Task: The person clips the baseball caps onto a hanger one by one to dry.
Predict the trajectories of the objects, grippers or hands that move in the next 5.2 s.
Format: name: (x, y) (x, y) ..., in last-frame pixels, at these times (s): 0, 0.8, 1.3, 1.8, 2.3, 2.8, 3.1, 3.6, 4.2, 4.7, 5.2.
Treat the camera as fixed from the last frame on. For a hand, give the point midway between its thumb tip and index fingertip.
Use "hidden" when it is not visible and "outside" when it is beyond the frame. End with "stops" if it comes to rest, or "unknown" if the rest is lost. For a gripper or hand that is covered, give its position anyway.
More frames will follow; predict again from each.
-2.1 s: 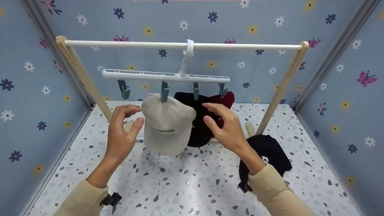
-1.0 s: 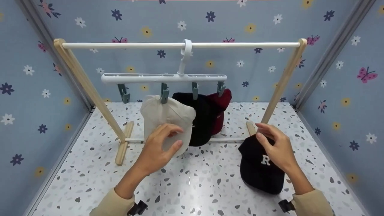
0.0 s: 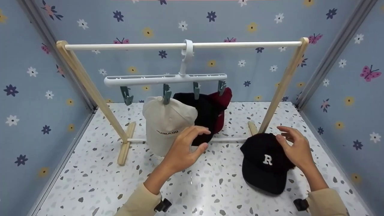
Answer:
black baseball cap with white R: (265, 163) (265, 163) (265, 163) (265, 163) (266, 164) (263, 165) (260, 165) (257, 164) (252, 163) (244, 161) (239, 163)
left hand: (205, 136) (219, 136) (224, 137) (224, 137) (223, 137) (222, 136) (222, 136) (222, 135) (224, 134) stops
right hand: (272, 128) (271, 129) (271, 130) (271, 131) (272, 133) (270, 133) (266, 133) (261, 132) (254, 133) (246, 133) (241, 134)

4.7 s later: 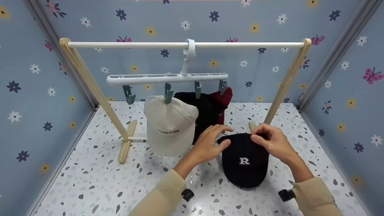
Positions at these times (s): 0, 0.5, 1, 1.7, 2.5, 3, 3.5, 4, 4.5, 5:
black baseball cap with white R: (245, 160) (238, 161) (234, 164) (219, 167) (207, 169) (195, 166) (189, 154) (186, 148) (182, 147) (176, 148)
left hand: (227, 133) (226, 133) (224, 137) (212, 140) (199, 142) (187, 139) (181, 129) (178, 122) (174, 118) (164, 116)
right hand: (247, 133) (241, 134) (238, 136) (226, 140) (214, 142) (202, 139) (196, 129) (194, 122) (189, 119) (181, 118)

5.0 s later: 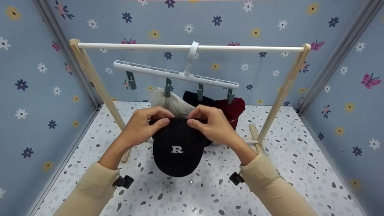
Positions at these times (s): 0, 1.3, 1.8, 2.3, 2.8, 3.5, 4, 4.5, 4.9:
black baseball cap with white R: (178, 147) (166, 143) (168, 142) (166, 140) (166, 142) (165, 140) (161, 138) stops
left hand: (167, 116) (139, 110) (137, 96) (139, 91) (139, 91) (136, 91) (137, 90) (138, 93) (140, 94)
right hand: (183, 118) (159, 111) (158, 109) (155, 109) (154, 111) (153, 109) (152, 105) stops

